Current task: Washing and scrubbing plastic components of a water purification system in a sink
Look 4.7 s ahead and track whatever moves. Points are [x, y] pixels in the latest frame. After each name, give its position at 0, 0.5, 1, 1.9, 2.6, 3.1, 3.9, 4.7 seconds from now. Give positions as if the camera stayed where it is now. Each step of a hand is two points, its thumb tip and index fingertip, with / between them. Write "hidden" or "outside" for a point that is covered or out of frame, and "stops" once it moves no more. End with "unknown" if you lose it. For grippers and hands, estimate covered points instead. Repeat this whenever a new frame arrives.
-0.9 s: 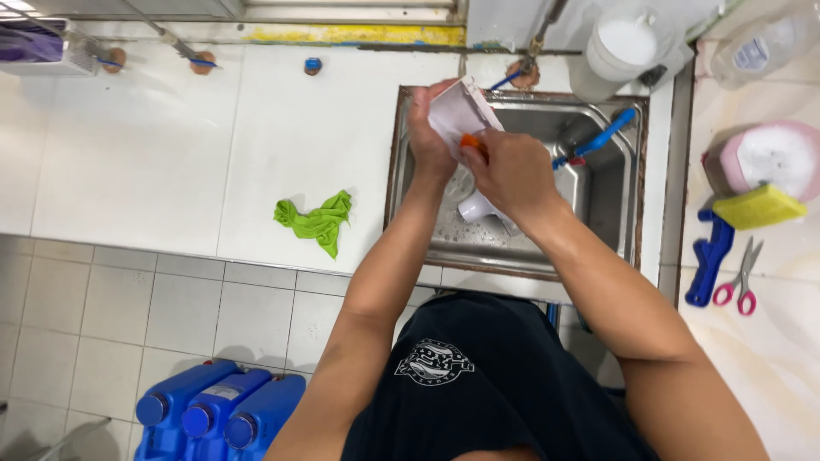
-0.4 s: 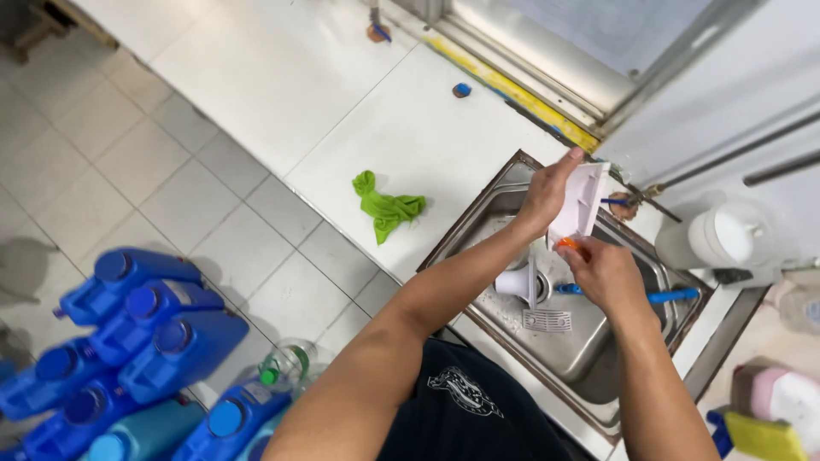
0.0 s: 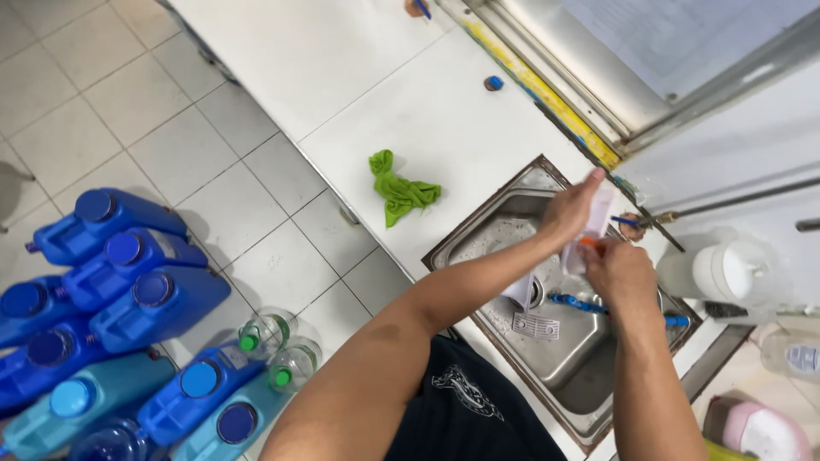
white rectangular plastic tray: [591, 228] [539, 214] [530, 229] [479, 294] [473, 271] stops
orange and green scrub brush: [589, 241] [569, 221] [563, 216] [535, 346] [531, 335] stops
blue valve lever: [625, 220] [625, 220] [625, 220] [625, 220] [625, 220] [625, 220] [612, 223] [636, 203]
left hand: [613, 174]/[611, 202] [566, 157]/[554, 198] [563, 180]/[552, 194] [472, 276]/[470, 268] [544, 236]/[533, 243] [570, 241]/[563, 245] [551, 246]/[554, 256] [601, 188]/[592, 177]
right hand: [586, 250]/[595, 253] [572, 224]/[573, 234] [563, 221]/[566, 230] [530, 357]/[534, 352] [559, 236]/[584, 224] [585, 213]/[581, 218] [638, 206]/[626, 214] [682, 236]/[699, 244]

